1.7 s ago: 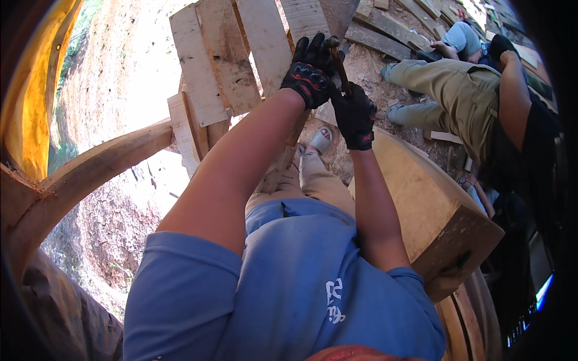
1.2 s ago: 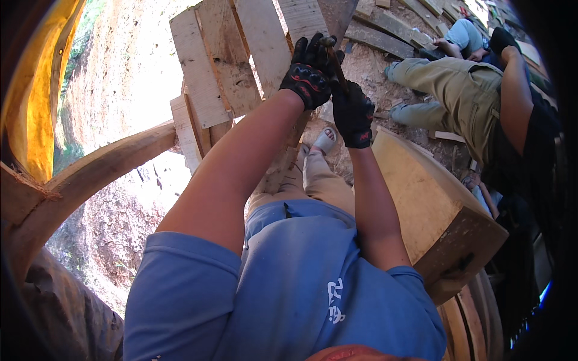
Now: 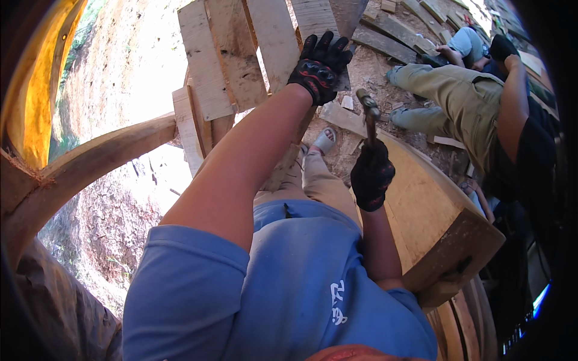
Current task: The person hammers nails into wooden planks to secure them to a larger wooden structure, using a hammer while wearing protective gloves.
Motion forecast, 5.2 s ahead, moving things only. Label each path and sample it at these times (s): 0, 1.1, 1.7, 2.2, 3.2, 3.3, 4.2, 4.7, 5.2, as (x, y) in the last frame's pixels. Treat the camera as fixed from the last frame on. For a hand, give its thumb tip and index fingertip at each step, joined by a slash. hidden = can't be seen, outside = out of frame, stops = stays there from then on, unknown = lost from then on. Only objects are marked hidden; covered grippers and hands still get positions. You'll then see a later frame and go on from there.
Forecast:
ball-peen hammer with wooden handle: (371, 131) (372, 118) (399, 128) (373, 87) (347, 60) (347, 58) (362, 66) (364, 123) (375, 120)
right hand: (362, 141)/(364, 139) (364, 142)/(369, 138) (389, 150)/(391, 149) (364, 94)/(357, 94) (339, 72)/(331, 74) (338, 72)/(332, 73) (354, 90)/(348, 84) (363, 142)/(366, 134) (369, 141)/(372, 137)

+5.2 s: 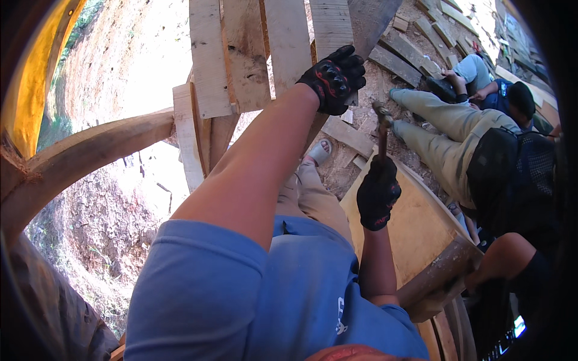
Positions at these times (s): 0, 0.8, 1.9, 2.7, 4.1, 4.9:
ball-peen hammer with wooden handle: (383, 142) (369, 141) (377, 136) (372, 87) (376, 131) (397, 160)
right hand: (374, 162)/(378, 158) (364, 160)/(366, 157) (369, 153)/(372, 154) (360, 89)/(355, 90) (370, 155)/(374, 151) (375, 162)/(378, 159)

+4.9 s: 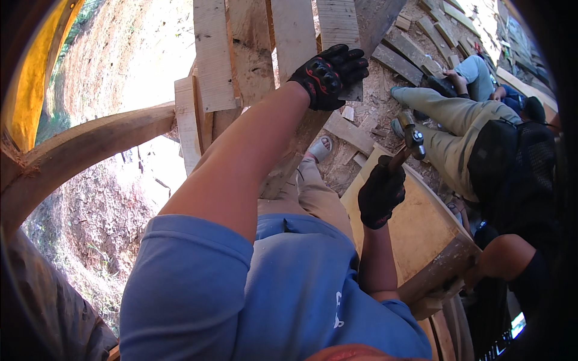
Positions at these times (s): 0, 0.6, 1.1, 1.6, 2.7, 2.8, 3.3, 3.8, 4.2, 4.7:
ball-peen hammer with wooden handle: (400, 158) (395, 161) (372, 127) (403, 176) (377, 127) (413, 143) (371, 128) (412, 156) (375, 127) (403, 132)
right hand: (379, 159)/(382, 157) (366, 165)/(369, 165) (365, 150)/(367, 152) (377, 164)/(380, 164) (373, 145)/(373, 148) (386, 158)/(385, 157) (365, 152)/(366, 151) (380, 156)/(379, 155) (365, 148)/(366, 149) (377, 153)/(376, 150)

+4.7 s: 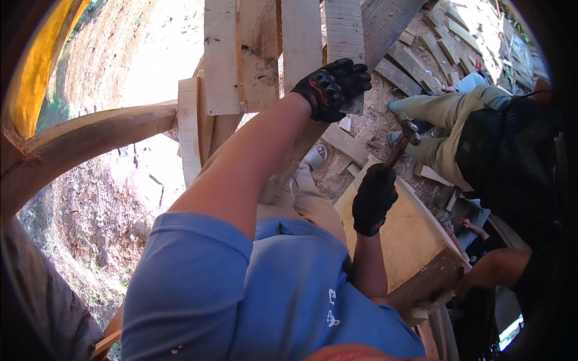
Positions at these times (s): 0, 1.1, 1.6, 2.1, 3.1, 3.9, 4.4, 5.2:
ball-peen hammer with wooden handle: (397, 152) (402, 171) (366, 140) (397, 153) (397, 193) (431, 271) (427, 283) (285, 205)
right hand: (371, 170)/(370, 167) (378, 170)/(375, 170) (364, 159)/(364, 158) (369, 167)/(365, 169) (374, 203)/(367, 205) (397, 272)/(397, 269) (406, 276)/(403, 275) (298, 192)/(307, 192)

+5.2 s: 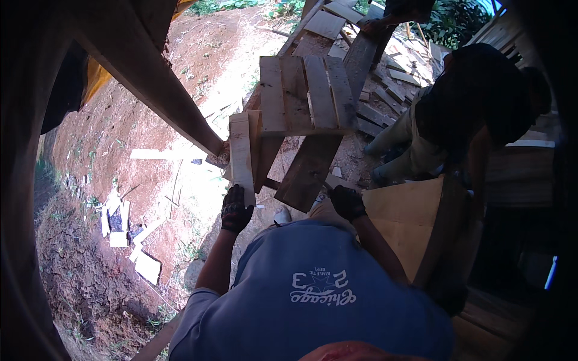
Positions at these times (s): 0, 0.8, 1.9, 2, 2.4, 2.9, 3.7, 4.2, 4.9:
ball-peen hammer with wooden handle: (331, 190) (311, 189) (307, 178) (307, 178) (307, 178) (307, 178) (307, 178) hidden hidden
left hand: (251, 207)/(241, 187) (250, 205)/(241, 187) (247, 182)/(237, 175) (252, 181)/(244, 172) (262, 187)/(253, 176) (259, 185)/(253, 183) (258, 177)/(249, 173) (301, 216)/(301, 207) (291, 216)/(294, 207)
right hand: (331, 193)/(337, 193) (306, 188)/(308, 181) (434, 305)/(443, 303) (433, 307)/(441, 307) (436, 307)/(445, 306) (449, 306)/(455, 304) (450, 273)/(458, 264) (317, 212)/(321, 200) (314, 203)/(308, 193)

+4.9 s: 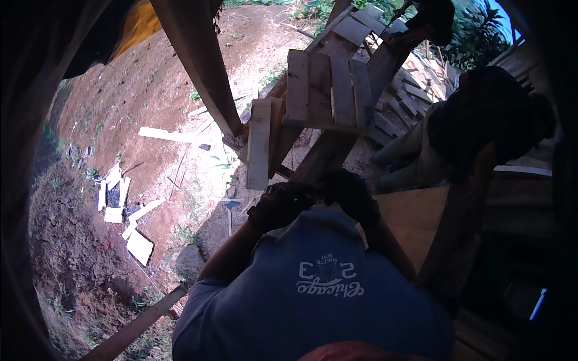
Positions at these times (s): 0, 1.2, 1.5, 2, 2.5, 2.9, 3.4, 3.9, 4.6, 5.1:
ball-peen hammer with wooden handle: hidden hidden (347, 181) (389, 227) (379, 214) (356, 203) (365, 215) (371, 213) stops
small bunch of metal nails: hidden (290, 204) (279, 209) (292, 185) (305, 162) (313, 146) hidden hidden hidden hidden
left hand: (306, 200)/(310, 192) (283, 201)/(292, 197) (288, 195)/(295, 194) (283, 179)/(287, 178) (293, 171)/(298, 171) (307, 141)/(312, 140) (342, 118)/(342, 117) (343, 123)/(342, 120) (344, 122)/(341, 119) (337, 154)/(337, 151)
right hand: (329, 190)/(324, 179) (319, 185)/(318, 182) (338, 200)/(337, 199) (378, 239)/(375, 234) (371, 229)/(371, 222) (348, 215)/(353, 210) (359, 222)/(365, 222) (366, 219)/(372, 221) (368, 222)/(371, 229) (370, 223)/(372, 232)

